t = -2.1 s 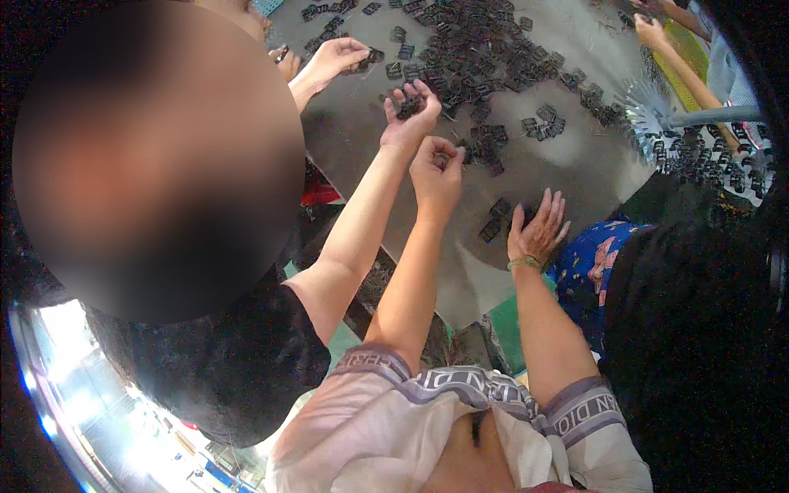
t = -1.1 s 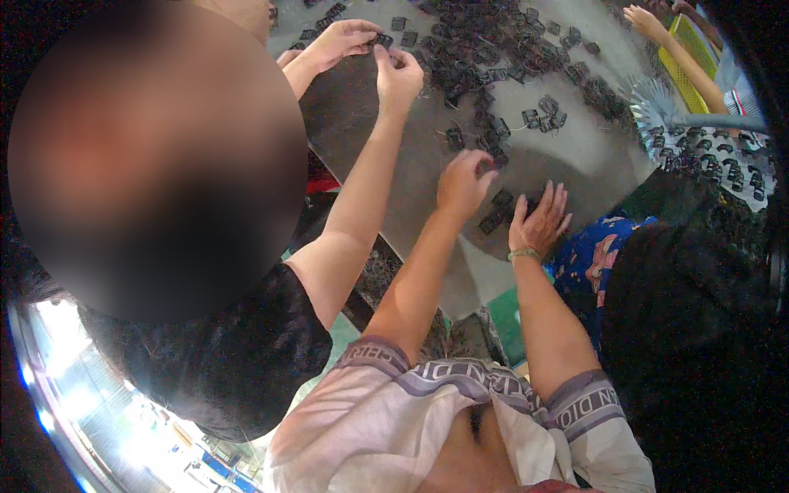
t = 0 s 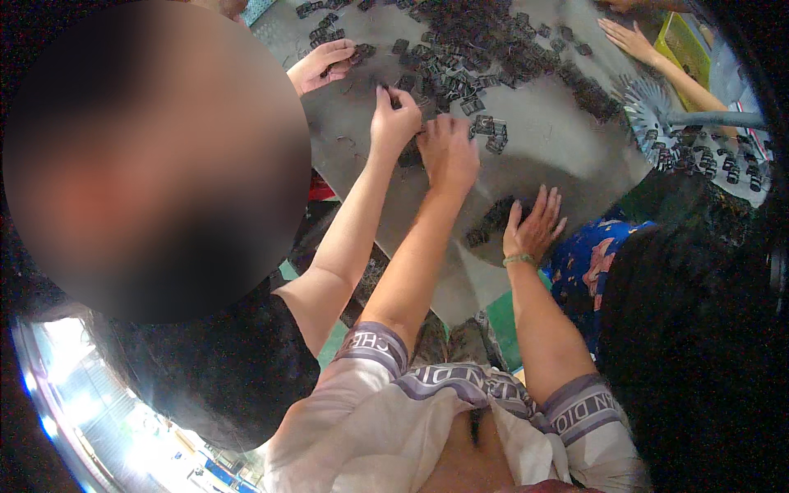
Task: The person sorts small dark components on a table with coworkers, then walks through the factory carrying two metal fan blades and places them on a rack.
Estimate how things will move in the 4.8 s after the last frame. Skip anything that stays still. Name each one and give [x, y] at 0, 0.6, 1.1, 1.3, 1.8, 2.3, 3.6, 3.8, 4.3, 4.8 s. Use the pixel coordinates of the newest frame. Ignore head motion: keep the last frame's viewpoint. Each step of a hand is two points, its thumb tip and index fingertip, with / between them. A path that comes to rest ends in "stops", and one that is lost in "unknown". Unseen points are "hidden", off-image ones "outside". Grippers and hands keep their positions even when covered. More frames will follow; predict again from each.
left hand: [473, 140]/[465, 123] [488, 155]/[484, 131] [468, 134]/[464, 119] [461, 124]/[467, 107] [467, 116]/[472, 105] [476, 121]/[458, 104] [455, 194]/[453, 189] [463, 180]/[460, 175] [452, 146]/[444, 142] [466, 157]/[468, 139]

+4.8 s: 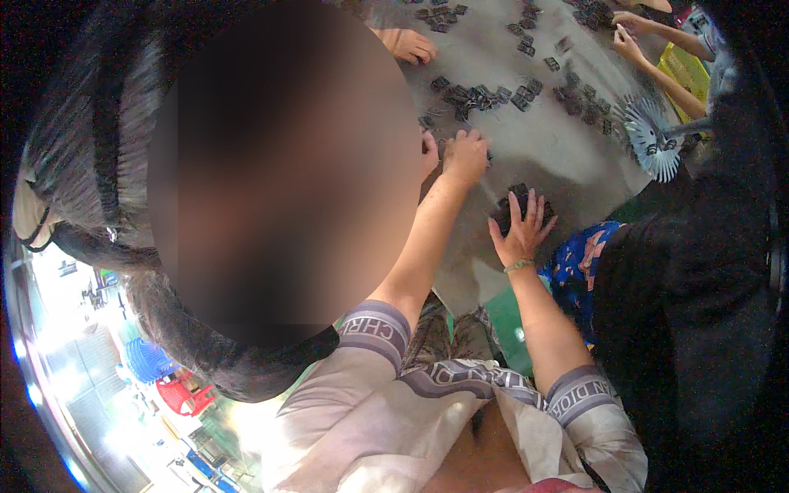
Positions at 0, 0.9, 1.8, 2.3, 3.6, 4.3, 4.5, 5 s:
small black buckle with wire: hidden [478, 160] [476, 198] [483, 191] [489, 229] [434, 321] [409, 326] [395, 345]
left hand: [482, 162]/[485, 146] [472, 164]/[465, 162] [471, 203]/[467, 202] [474, 190]/[475, 187] [481, 226]/[490, 221] [433, 313]/[433, 301] [411, 317]/[412, 302] [412, 338]/[418, 326]
right hand: [491, 221]/[514, 193] [495, 213]/[531, 190] [480, 212]/[485, 210] [499, 187]/[494, 192] [505, 232]/[502, 236] [439, 344]/[437, 345] [414, 347]/[415, 347] [393, 371]/[396, 364]

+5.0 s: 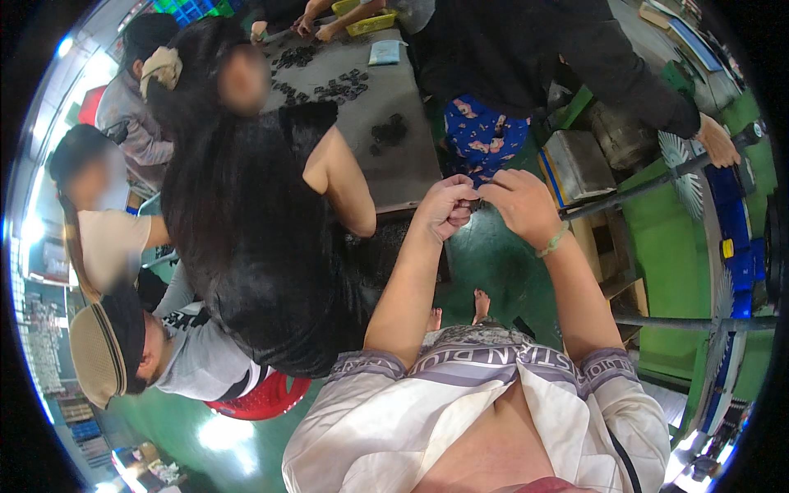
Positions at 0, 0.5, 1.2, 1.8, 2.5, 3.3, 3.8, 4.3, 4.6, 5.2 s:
metal rod rack with two silver finned discs: [666, 176] [666, 176] [666, 176] [666, 176] [642, 159] [651, 180] [653, 289] [621, 463] [637, 473] [673, 444]
metal rod rack with silver and blue finned discs: [703, 324] [703, 324] [703, 324] [703, 324] [704, 313] [676, 468] outside outside outside outside
left hand: [475, 194]/[466, 187] [436, 195]/[432, 196] [467, 178]/[470, 183] [448, 115]/[454, 114] [628, 188]/[621, 168] [643, 206]/[643, 204] [634, 312]/[633, 312] [614, 462]/[613, 463] [620, 486]/[619, 482] [658, 457]/[659, 455]
right hand: [495, 198]/[489, 192] [514, 225]/[518, 226] [497, 205]/[498, 201] [558, 345]/[562, 345] [659, 309]/[661, 304] [636, 435]/[636, 433] outside outside outside outside

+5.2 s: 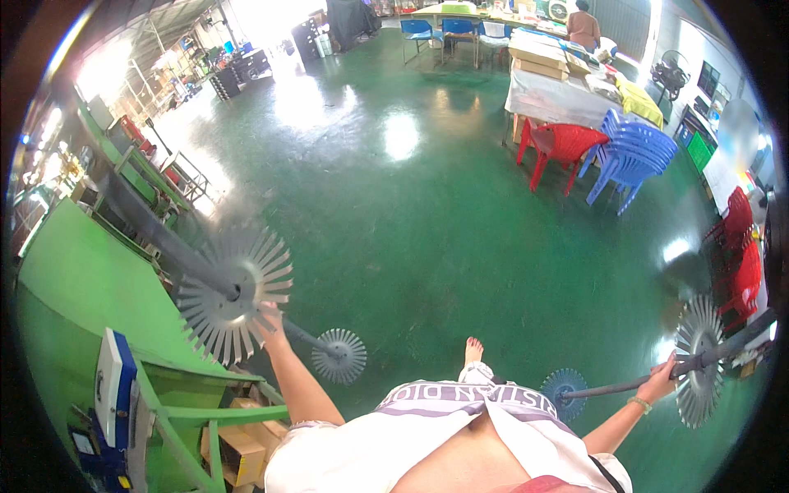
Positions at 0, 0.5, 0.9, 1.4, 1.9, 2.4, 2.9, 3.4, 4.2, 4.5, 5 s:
metal rod rack with two silver finned discs: [235, 293] [255, 215] [281, 147] [291, 116] [284, 90] [275, 87] [275, 87] [262, 84] [242, 85] [233, 87] [228, 86]
metal rod rack with silver and blue finned discs: [693, 362] [617, 142] [552, 72] [460, 43] [415, 31] [373, 30] [371, 35] [328, 41] [294, 41] [277, 42] [275, 44]
left hand: [263, 303]/[261, 302] [262, 247]/[257, 246] [283, 187]/[281, 189] [289, 155]/[287, 156] [282, 117]/[279, 120] [275, 109]/[274, 113] [276, 105]/[276, 109] [265, 99]/[263, 102] [242, 97]/[241, 99] [236, 96]/[235, 99] [230, 96]/[229, 98]
right hand: [676, 351]/[667, 365] [600, 159]/[598, 161] [544, 84]/[544, 92] [453, 52]/[455, 56] [409, 41]/[409, 44] [365, 39]/[366, 41] [366, 43]/[366, 45] [323, 47]/[325, 47] [288, 49]/[289, 49] [273, 49]/[273, 49] [272, 50]/[272, 51]

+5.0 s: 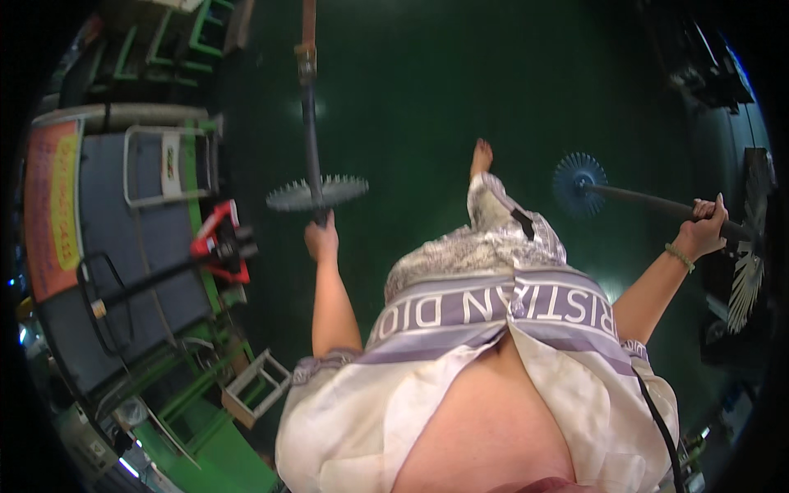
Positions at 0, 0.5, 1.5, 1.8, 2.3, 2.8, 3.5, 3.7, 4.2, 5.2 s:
metal rod rack with two silver finned discs: [317, 195] [288, 91] outside outside outside outside outside outside outside outside
left hand: [335, 227]/[328, 240] [303, 97]/[298, 114] outside outside outside outside outside outside outside outside

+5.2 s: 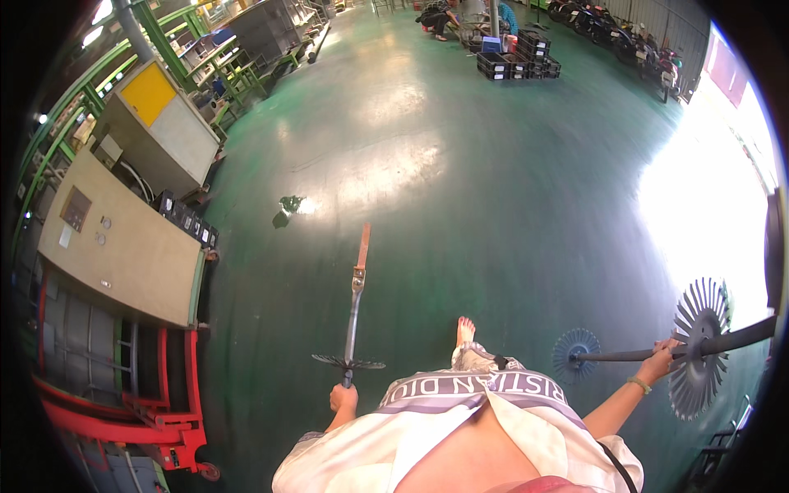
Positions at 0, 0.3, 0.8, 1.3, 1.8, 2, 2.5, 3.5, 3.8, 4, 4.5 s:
metal rod rack with two silver finned discs: [349, 362] [360, 312] [351, 202] [361, 142] [361, 101] [357, 88] [362, 71] [358, 44] [356, 40] [351, 36] [349, 33]
metal rod rack with silver and blue finned discs: [697, 349] [651, 195] [589, 101] [537, 57] [495, 22] [477, 12] [458, 7] [427, 1] [424, 2] outside outside
left hand: [352, 388]/[346, 391] [365, 332]/[361, 337] [356, 217]/[351, 222] [364, 149]/[360, 154] [363, 104]/[360, 107] [360, 90]/[357, 94] [367, 71]/[364, 74] [360, 43]/[359, 46] [357, 39]/[356, 42] [353, 36]/[352, 38] [350, 32]/[349, 34]
right hand: [674, 334]/[668, 337] [627, 204]/[625, 200] [569, 111]/[570, 107] [523, 72]/[526, 66] [485, 30]/[484, 31] [470, 18]/[469, 20] [452, 13]/[451, 14] [421, 5]/[422, 7] [417, 9]/[419, 8] [412, 2]/[412, 3] outside

